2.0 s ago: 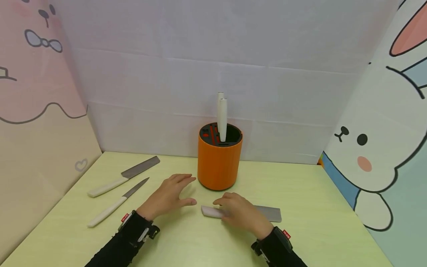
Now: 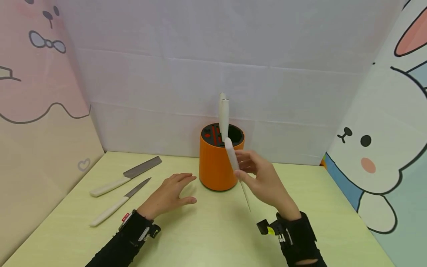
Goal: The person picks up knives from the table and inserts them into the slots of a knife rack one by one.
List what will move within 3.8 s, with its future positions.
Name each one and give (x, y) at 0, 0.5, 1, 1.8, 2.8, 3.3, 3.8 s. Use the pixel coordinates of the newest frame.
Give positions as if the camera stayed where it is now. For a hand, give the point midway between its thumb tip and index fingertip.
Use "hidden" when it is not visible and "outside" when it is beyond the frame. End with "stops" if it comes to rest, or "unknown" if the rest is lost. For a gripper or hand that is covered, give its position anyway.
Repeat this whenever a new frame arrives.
cleaver with pale pink handle: (240, 178) (236, 169) (235, 171) (233, 172) (234, 172) (230, 165) hidden
left hand: (195, 189) (195, 189) (198, 185) (225, 147) (240, 138) (235, 127) unknown
right hand: (233, 164) (238, 149) (236, 152) stops

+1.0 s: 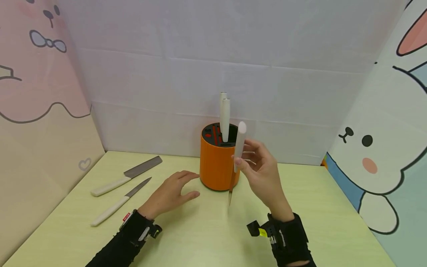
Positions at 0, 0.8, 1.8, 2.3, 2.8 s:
left hand: (198, 185) (226, 147) (241, 138) (236, 127) unknown

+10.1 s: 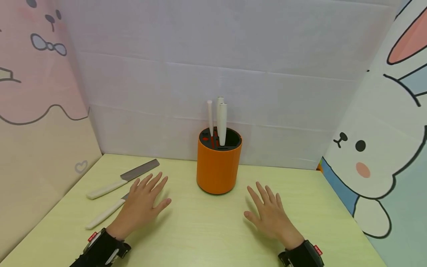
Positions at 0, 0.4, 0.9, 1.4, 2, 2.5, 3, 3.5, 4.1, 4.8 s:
small pointed knife with white handle: (118, 205) (118, 205) (119, 204) (119, 203) (130, 204) (149, 206) (172, 209) (195, 209) (220, 212) (230, 214)
left hand: (167, 189) (135, 193) (114, 210) (113, 212) (124, 212) (141, 212) (166, 213) (189, 213) (214, 215) (223, 215)

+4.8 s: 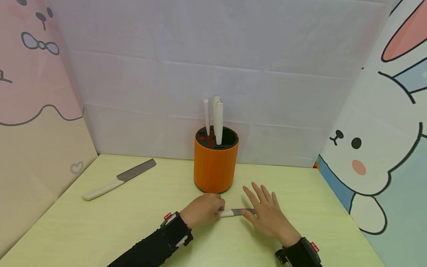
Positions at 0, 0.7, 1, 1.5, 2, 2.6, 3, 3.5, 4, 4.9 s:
small pointed knife with white handle: (227, 213) (230, 213) (230, 213) (230, 213) (229, 213) (229, 212) (228, 212) (231, 209) (230, 190) (224, 189)
left hand: (220, 215) (215, 202) (207, 196) (199, 190) stops

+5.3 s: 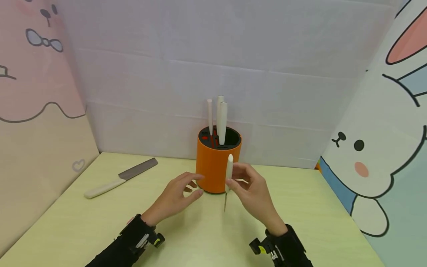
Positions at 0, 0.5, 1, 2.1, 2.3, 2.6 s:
small pointed knife with white handle: (228, 189) (227, 189) (228, 189) (224, 161) (224, 145) hidden
left hand: (203, 184) (221, 166) (230, 163) (228, 133) (228, 115) unknown

